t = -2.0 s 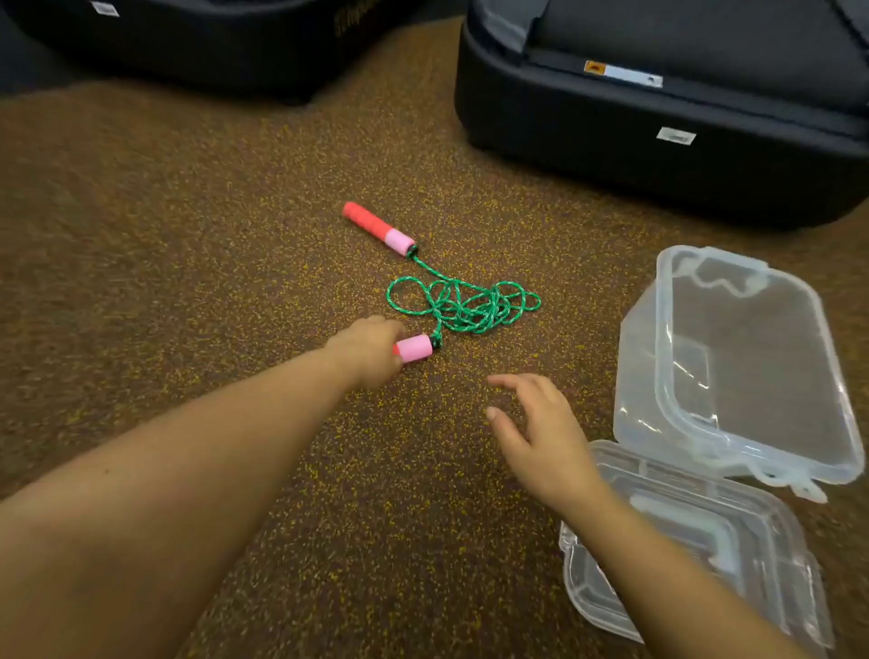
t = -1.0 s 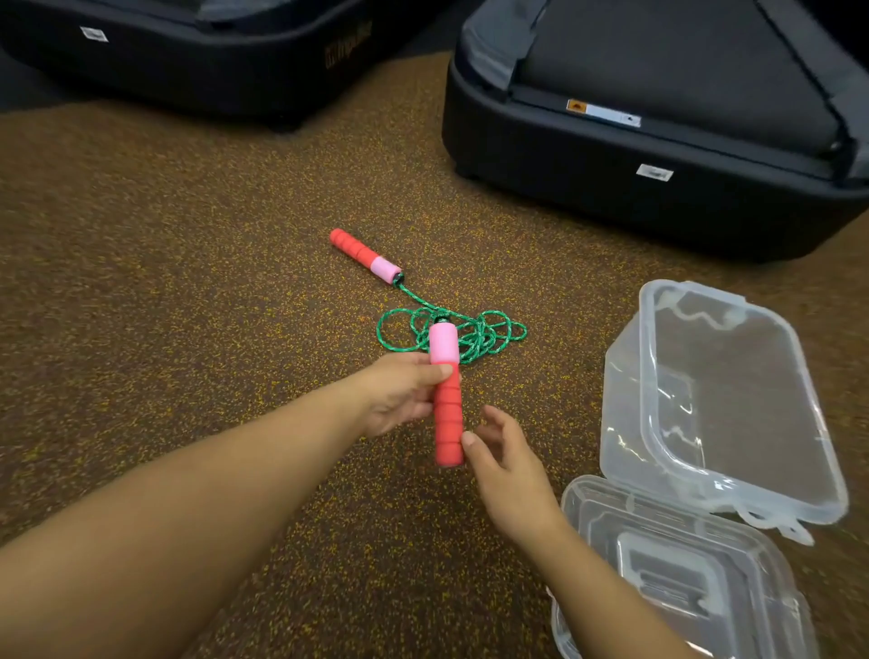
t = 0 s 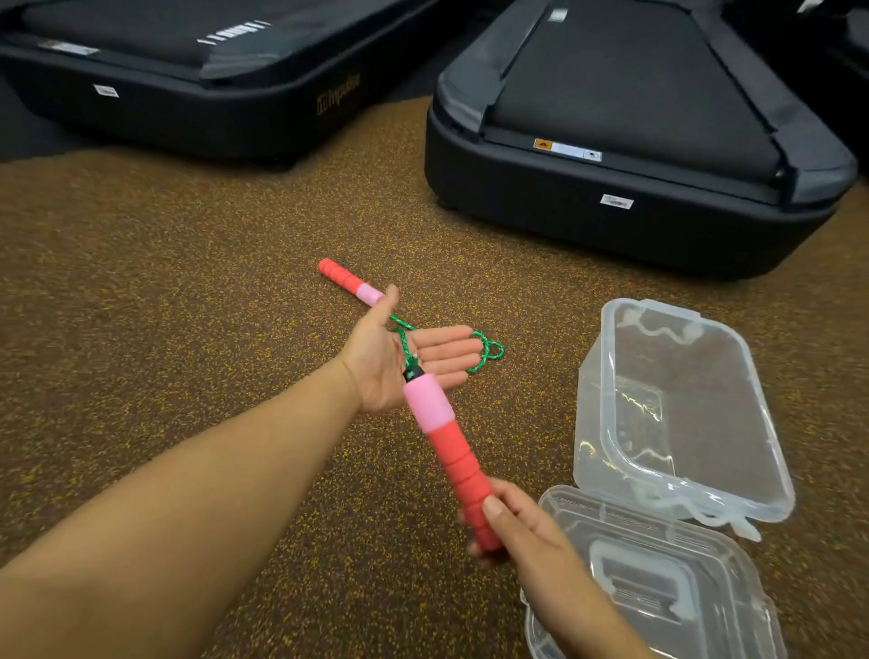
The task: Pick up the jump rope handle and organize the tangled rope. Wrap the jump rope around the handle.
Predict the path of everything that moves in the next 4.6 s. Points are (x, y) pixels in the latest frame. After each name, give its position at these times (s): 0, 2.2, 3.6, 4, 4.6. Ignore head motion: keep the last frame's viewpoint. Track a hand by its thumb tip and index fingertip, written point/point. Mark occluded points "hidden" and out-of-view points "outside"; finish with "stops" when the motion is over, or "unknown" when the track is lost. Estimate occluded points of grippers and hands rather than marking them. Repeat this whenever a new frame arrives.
green jump rope with red and pink handles: (413, 367) (423, 387) (445, 396) (442, 372) (438, 371)
left hand: (401, 284)/(475, 341) (459, 313)/(507, 345) (467, 355)/(481, 469) (467, 349)/(450, 375) (419, 282)/(487, 341)
right hand: (480, 510)/(459, 492) (442, 402)/(429, 410) (503, 348)/(488, 369) (499, 391)/(479, 414) (449, 444)/(441, 474)

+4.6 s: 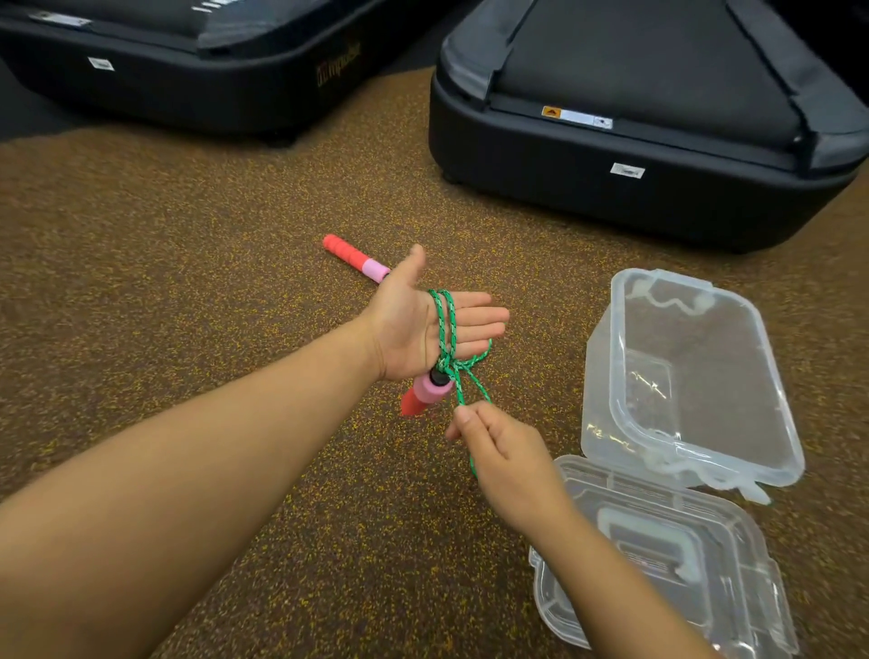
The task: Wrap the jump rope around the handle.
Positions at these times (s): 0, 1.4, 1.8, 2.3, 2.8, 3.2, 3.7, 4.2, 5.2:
green jump rope with red and pink handles: (447, 340) (465, 340) (471, 344) (459, 334) (450, 332) (448, 324) (457, 348) (456, 358) (465, 331)
left hand: (426, 250)/(496, 310) (470, 292)/(448, 319) (473, 289)/(453, 313) (495, 311)/(472, 332) (471, 271)/(466, 294) (456, 266)/(501, 292) (480, 279)/(497, 374) (507, 330)/(537, 372) (441, 228)/(517, 329)
right hand: (458, 411)/(451, 440) (558, 357)/(549, 352) (502, 441)/(509, 398) (489, 349)/(473, 355) (502, 389)/(481, 400) (455, 402)/(475, 399) (493, 348)/(480, 319) (521, 323)/(516, 311) (515, 309)/(488, 344)

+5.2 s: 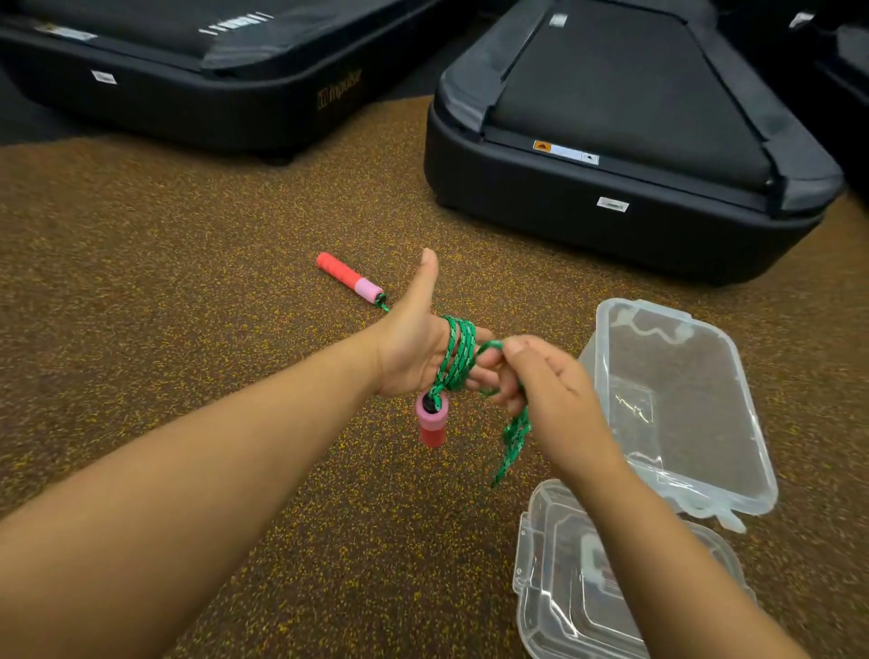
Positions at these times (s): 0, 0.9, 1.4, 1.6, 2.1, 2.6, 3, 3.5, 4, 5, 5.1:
green jump rope with red and pink handles: (456, 356) (443, 335) (459, 363) (445, 364) (460, 360) (462, 362) (463, 359) (465, 360) (433, 341) (436, 321) (437, 322)
left hand: (435, 256)/(506, 355) (459, 276)/(490, 287) (499, 308)/(496, 370) (516, 344)/(486, 380) (475, 297)/(453, 330) (483, 298)/(458, 330) (477, 295)/(452, 329) (474, 288)/(454, 323) (438, 267)/(423, 301) (380, 225)/(469, 297) (388, 227)/(472, 309)
right hand: (505, 338)/(478, 370) (473, 395)/(465, 429) (506, 337)/(497, 390) (541, 326)/(512, 366) (546, 375)/(539, 361) (519, 356)/(505, 330) (485, 369)/(445, 381) (486, 385)/(457, 405) (533, 392)/(529, 386) (442, 379)/(436, 403) (444, 378)/(439, 402)

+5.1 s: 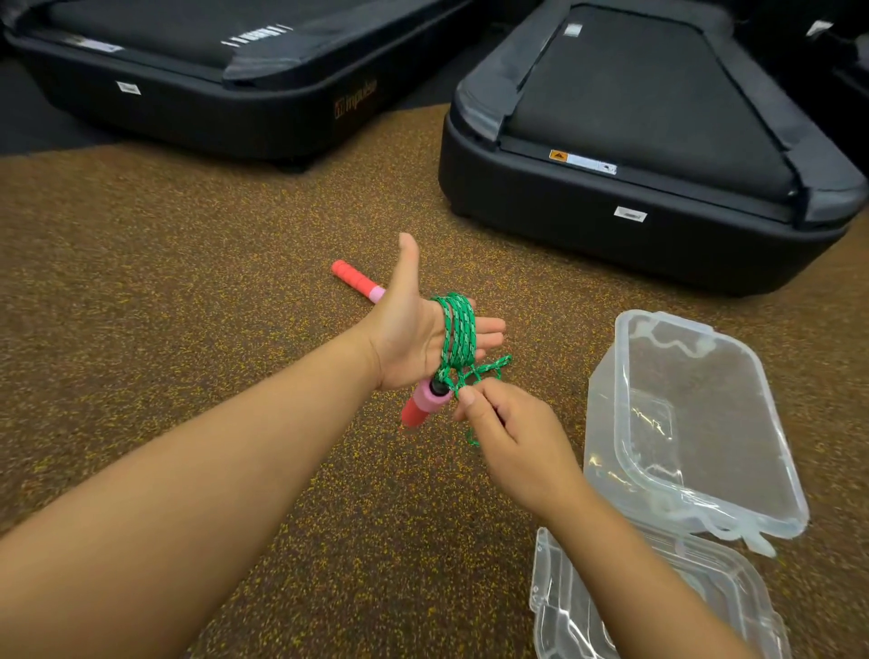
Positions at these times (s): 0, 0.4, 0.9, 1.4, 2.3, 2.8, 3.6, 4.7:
green jump rope with red and pink handles: (458, 334) (466, 382) (460, 372) (459, 336) (461, 373) (450, 336) (464, 351) (437, 328)
left hand: (410, 238)/(492, 320) (454, 260)/(516, 394) (509, 340)/(542, 376) (445, 262)/(489, 313) (505, 327)/(514, 413) (469, 286)/(505, 308) (459, 263)/(509, 362) (462, 253)/(460, 278)
right hand: (465, 392)/(459, 415) (510, 329)/(506, 343) (500, 373)/(478, 377) (474, 395)/(462, 428) (513, 330)/(506, 358) (474, 401)/(451, 427) (495, 339)/(474, 362) (549, 357)/(524, 371)

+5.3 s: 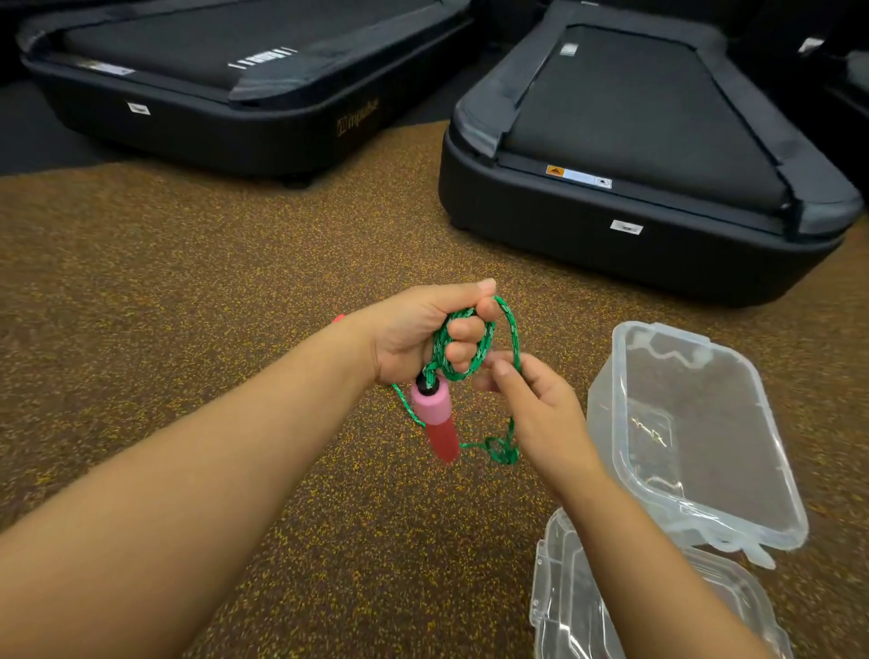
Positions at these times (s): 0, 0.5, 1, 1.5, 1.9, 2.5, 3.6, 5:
green jump rope with red and pink handles: (445, 353) (453, 320) (453, 365) (427, 376) (424, 364) (455, 372) (461, 364) (439, 325)
left hand: (494, 283)/(486, 310) (451, 260)/(495, 296) (493, 309)/(492, 370) (488, 354)/(478, 378) (488, 322)/(478, 344) (482, 299)/(473, 322) (476, 279)/(501, 388) (416, 242)/(483, 317)
right hand: (494, 361)/(474, 362) (457, 402)/(449, 434) (469, 390)/(469, 388) (529, 350)/(507, 333) (512, 377)/(508, 360) (528, 375)/(505, 376) (502, 328)/(503, 358) (468, 380)/(449, 398)

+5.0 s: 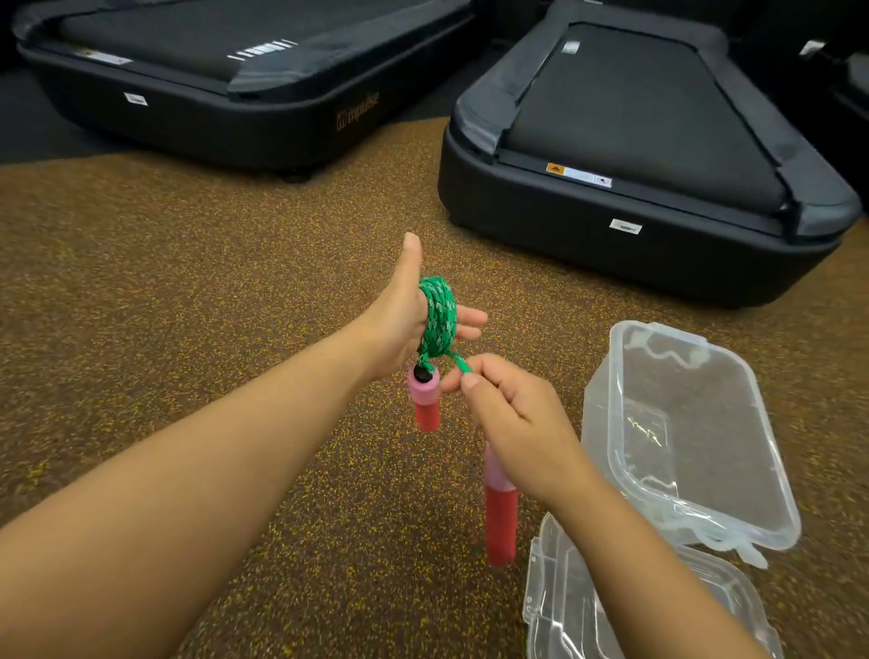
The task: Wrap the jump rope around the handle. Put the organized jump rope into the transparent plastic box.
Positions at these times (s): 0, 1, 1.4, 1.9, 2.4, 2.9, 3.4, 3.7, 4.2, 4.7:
green jump rope with red and pink handles: (436, 321) (467, 377) (485, 372) (476, 377) (508, 359) (500, 349) (503, 372) (514, 369) (607, 363) (769, 328)
left hand: (414, 237)/(480, 314) (512, 303)/(483, 345) (516, 279)/(482, 333) (509, 388)/(526, 382) (523, 400)/(544, 395) (519, 373)/(538, 364) (502, 363)/(514, 341) (514, 346)/(545, 329) (604, 337)/(636, 310) (771, 294)/(789, 293)
right hand: (465, 376)/(444, 394) (526, 335)/(509, 337) (509, 339)/(472, 326) (503, 388)/(489, 379) (525, 358)/(498, 349) (514, 346)/(492, 337) (526, 361)/(511, 354) (539, 361)/(535, 329) (644, 331)/(622, 304) (822, 279)/(783, 244)

